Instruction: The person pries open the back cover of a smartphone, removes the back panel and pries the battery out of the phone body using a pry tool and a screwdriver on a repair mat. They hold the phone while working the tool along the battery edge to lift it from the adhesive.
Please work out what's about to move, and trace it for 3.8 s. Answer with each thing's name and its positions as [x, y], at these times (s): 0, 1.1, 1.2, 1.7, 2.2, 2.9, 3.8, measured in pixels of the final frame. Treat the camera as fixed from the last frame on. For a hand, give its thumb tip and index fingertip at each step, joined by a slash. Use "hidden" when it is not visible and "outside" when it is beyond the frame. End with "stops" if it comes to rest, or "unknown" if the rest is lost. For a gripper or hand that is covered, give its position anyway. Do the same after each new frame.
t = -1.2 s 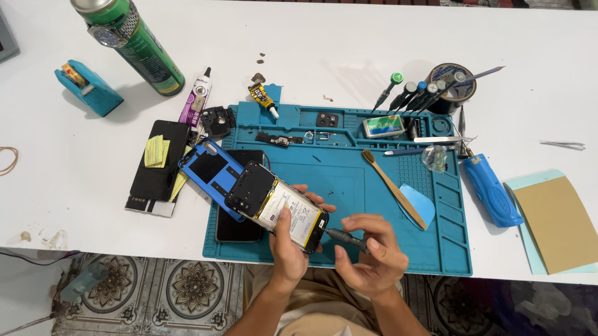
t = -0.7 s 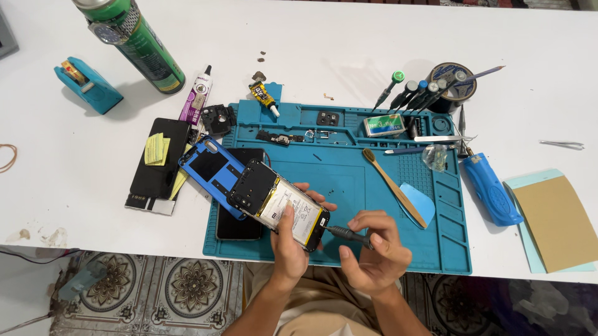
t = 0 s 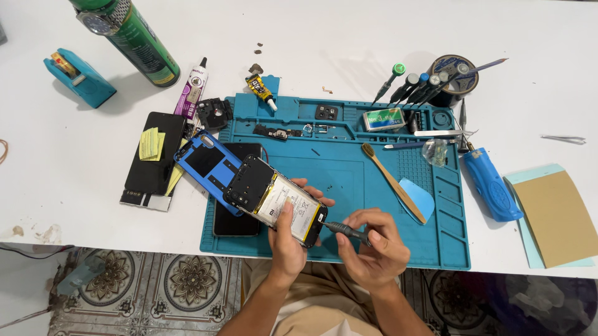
right hand: [337, 233]/[375, 230] [331, 243]/[365, 237] [333, 247]/[365, 240] [335, 239]/[372, 229] [332, 249]/[362, 242] [337, 241]/[368, 229] [338, 241]/[367, 223]

